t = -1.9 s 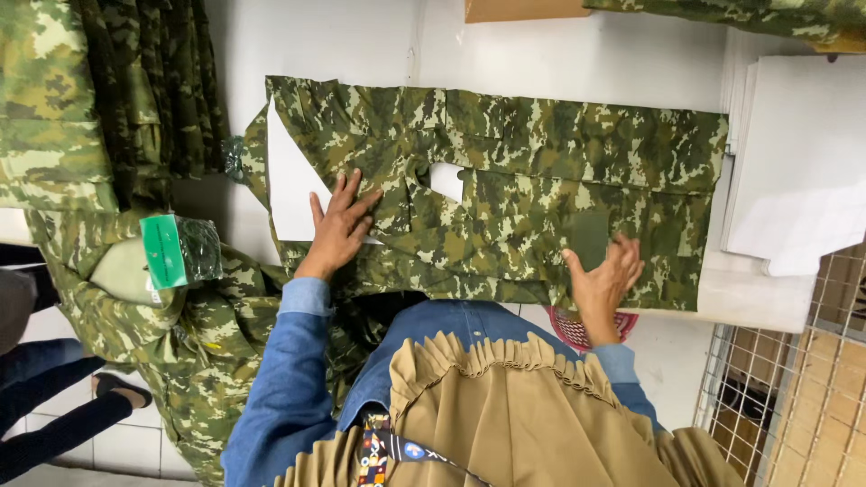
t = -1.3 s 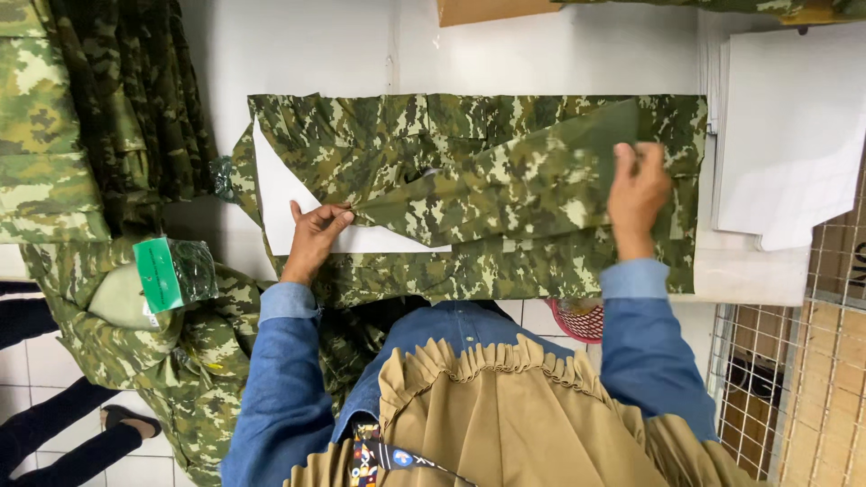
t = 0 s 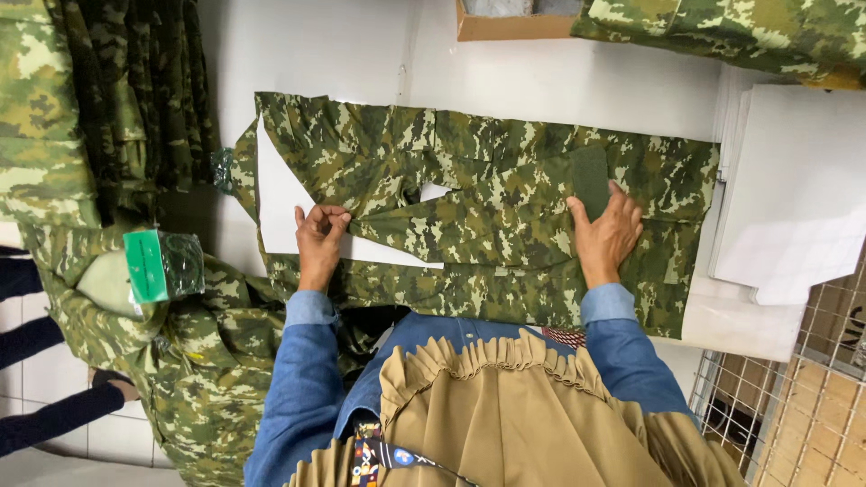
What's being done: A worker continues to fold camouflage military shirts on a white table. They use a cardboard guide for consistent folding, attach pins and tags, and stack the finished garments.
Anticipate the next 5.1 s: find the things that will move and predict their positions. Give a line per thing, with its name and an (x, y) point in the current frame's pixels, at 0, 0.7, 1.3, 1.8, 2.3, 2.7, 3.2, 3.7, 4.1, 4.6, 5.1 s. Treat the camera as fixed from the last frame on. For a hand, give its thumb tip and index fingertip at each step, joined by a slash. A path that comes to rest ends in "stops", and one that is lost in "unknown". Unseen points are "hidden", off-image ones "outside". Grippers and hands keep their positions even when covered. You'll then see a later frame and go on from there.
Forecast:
camouflage shirt with green tag: (480, 216) (477, 219) (445, 203) (472, 217) (457, 223) (444, 218) (456, 197) (468, 204) (480, 195) stops
left hand: (350, 221)/(345, 219) (356, 225)/(348, 233) (341, 230)/(343, 232) (343, 231)/(346, 198) (317, 208)/(326, 191) (322, 227)/(318, 193) (313, 219)/(313, 203) (391, 242)/(413, 208) (432, 226)/(432, 224) (415, 229)/(413, 219) (415, 229)/(413, 220)
right hand: (571, 204)/(613, 186) (541, 167)/(547, 140) (298, 170)/(282, 125) (408, 322)/(436, 322) (446, 223)/(441, 216) (404, 155)/(407, 143) (424, 254)/(445, 240) (420, 225)/(436, 224) (598, 315)/(605, 289) (662, 228)/(680, 235) (684, 207)/(694, 228)

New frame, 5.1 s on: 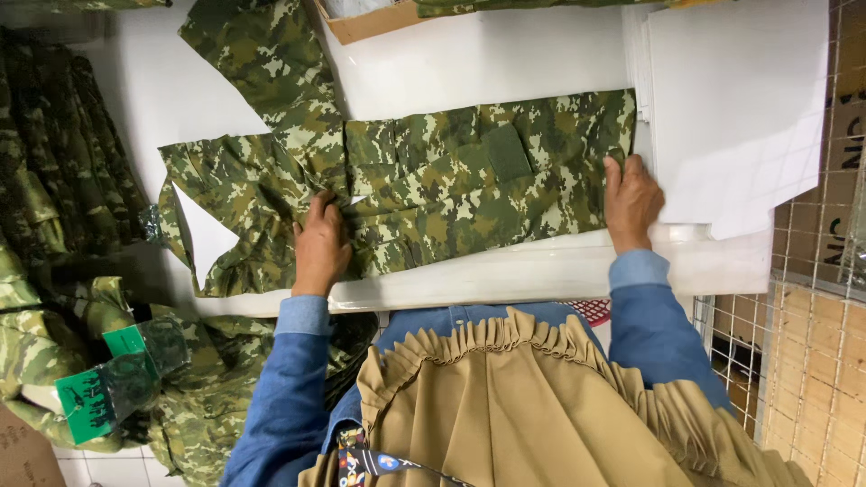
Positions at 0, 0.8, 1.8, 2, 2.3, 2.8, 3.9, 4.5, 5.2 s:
camouflage shirt with green tag: (403, 192) (400, 201) (359, 203) (343, 193) (312, 182) (332, 193) (339, 181) (375, 177) (385, 181)
left hand: (344, 241)/(341, 234) (339, 242)/(316, 219) (351, 247)/(298, 217) (336, 241)/(296, 201) (247, 236)/(214, 213) (229, 251)/(221, 252) (228, 201)/(228, 205) (236, 217)/(232, 220) (233, 226)/(232, 225)
right hand: (607, 163)/(623, 181) (498, 225)/(510, 186) (292, 43)/(329, 29) (335, 72)/(346, 83) (349, 107)/(350, 59) (265, 164)/(278, 161) (224, 218)/(229, 214) (225, 208)/(207, 190) outside

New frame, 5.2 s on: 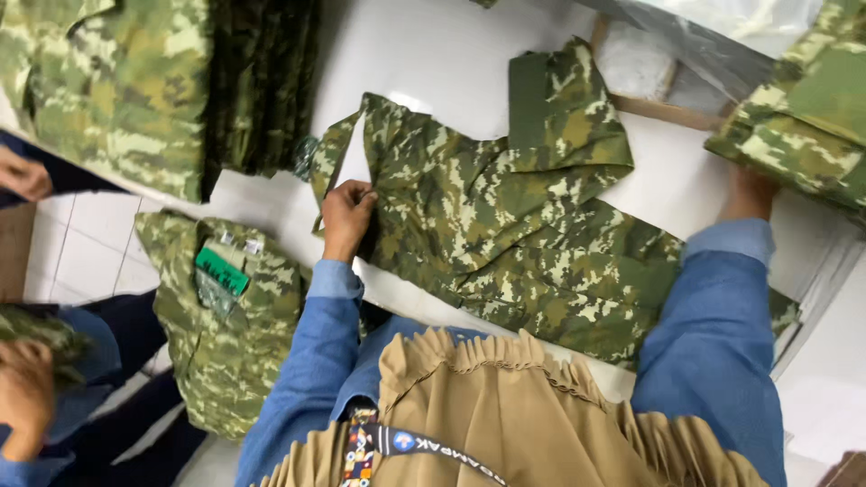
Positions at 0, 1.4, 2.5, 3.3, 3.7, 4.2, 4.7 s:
camouflage shirt with green tag: (534, 237) (494, 221) (476, 223) (475, 225) (499, 213) (530, 234) (543, 263)
clear plastic clip: hidden (384, 191) (367, 184) (370, 185) (376, 185) (383, 191) (383, 191)
left hand: (373, 198)/(372, 196) (376, 196)/(373, 198) (368, 199)/(360, 184) (372, 199)/(362, 189) (374, 199)/(367, 175) (472, 257)/(453, 209) (505, 285)/(509, 254)
right hand: (790, 102)/(788, 76) (385, 195)/(385, 193) (375, 190)/(376, 189) (379, 179)/(371, 189) (395, 198)/(373, 180) (692, 83)/(745, 70) (726, 320)/(691, 305)

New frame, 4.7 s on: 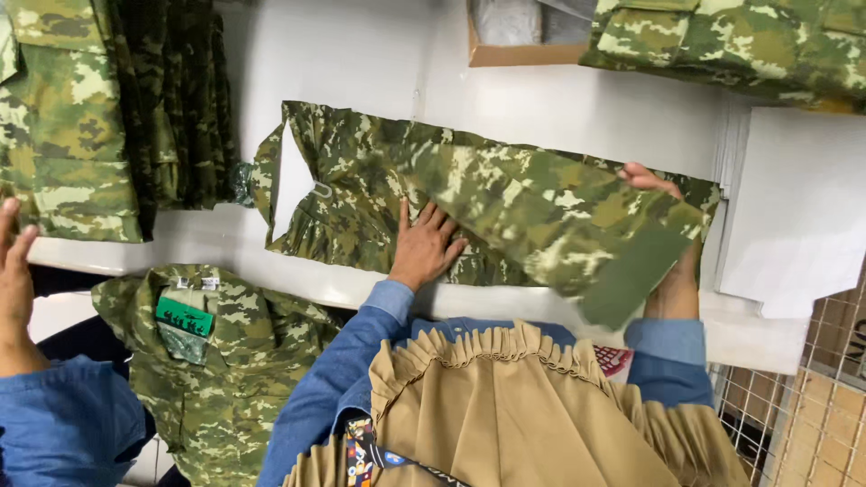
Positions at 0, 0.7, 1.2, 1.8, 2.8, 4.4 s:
camouflage shirt with green tag: (487, 210) (509, 206) (500, 206) (498, 212) (499, 213) (489, 224)
left hand: (464, 247)/(459, 219) (418, 194)/(429, 191) (434, 239)/(384, 225) (532, 311)/(530, 291) (487, 246)/(476, 203) (23, 277)/(85, 182)
right hand: (648, 195)/(617, 195) (694, 234)/(692, 244) (624, 251)/(628, 263) (545, 203)/(553, 176) (667, 240)/(723, 228) (695, 268)/(716, 257)

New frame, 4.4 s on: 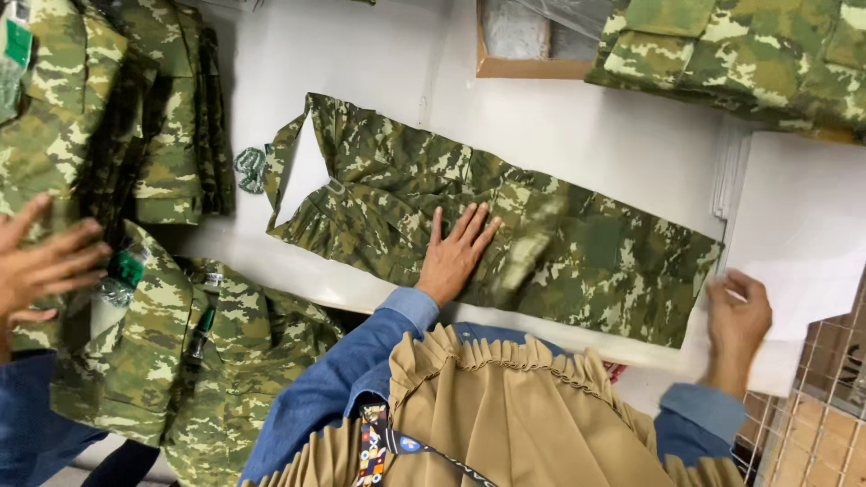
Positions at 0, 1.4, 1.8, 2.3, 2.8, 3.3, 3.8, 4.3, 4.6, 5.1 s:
camouflage shirt with green tag: (494, 230) (490, 232) (495, 228) (498, 227) (501, 222) (501, 218) (505, 209) (510, 212) (501, 203) (494, 215)
clear plastic clip: (714, 280) (443, 231) (451, 232) (453, 230) (463, 230) hidden hidden hidden hidden hidden
left hand: (37, 264)/(101, 174) (438, 267)/(439, 254) (437, 247)/(440, 242) (444, 242)/(445, 237) (463, 273)/(468, 244) (466, 273)/(469, 246) (474, 263)/(472, 240) (482, 255)/(481, 218) (487, 270)/(510, 239) (503, 268)/(511, 233)
right hand: (698, 282)/(718, 272) (471, 255)/(468, 251) (458, 274)/(455, 245) (459, 246)/(464, 245) (475, 253)/(468, 239) (482, 244)/(479, 237) (466, 265)/(456, 235) (532, 248)/(528, 212) (515, 280)/(523, 241) (677, 285)/(707, 294)

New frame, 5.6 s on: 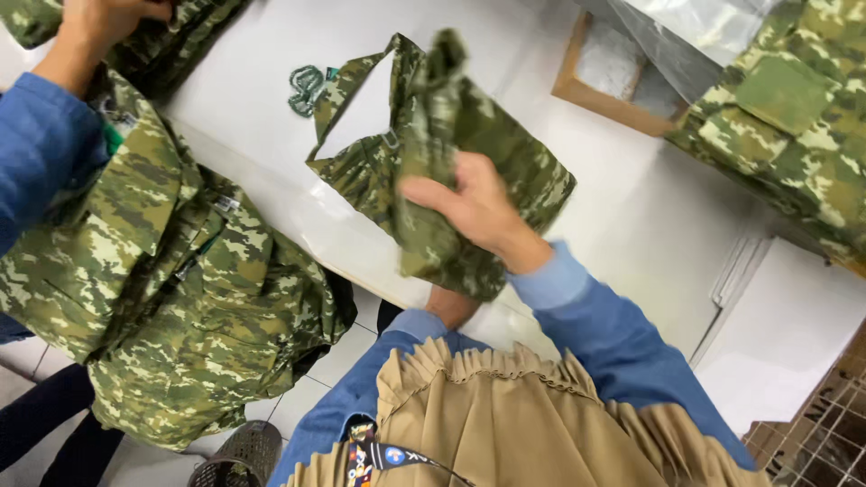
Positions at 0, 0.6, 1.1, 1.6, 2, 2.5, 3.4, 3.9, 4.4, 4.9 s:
camouflage shirt with green tag: (447, 169) (411, 159) (438, 152) (455, 209) (457, 200) (478, 201) (493, 197) (502, 194) (520, 201) (515, 205)
white cardboard folding guide: (363, 111) hidden hidden hidden hidden hidden hidden hidden (548, 157) (532, 150)
left hand: (484, 262)/(479, 234) (462, 252)/(455, 239) (402, 260)/(407, 265) (390, 249)/(373, 268) (394, 146)/(387, 147) (433, 128)/(423, 135) (463, 167)/(450, 142) (478, 180)/(455, 175) (523, 161)/(478, 155) (547, 147)/(497, 175)
right hand: (417, 203)/(414, 190) (507, 149)/(519, 137) (535, 219)/(529, 238) (545, 204)/(530, 218) (512, 124)/(511, 136) (459, 166)/(471, 127) (555, 153)/(590, 132) (500, 141)/(510, 90) (523, 196)/(512, 176) (509, 190)/(520, 201)

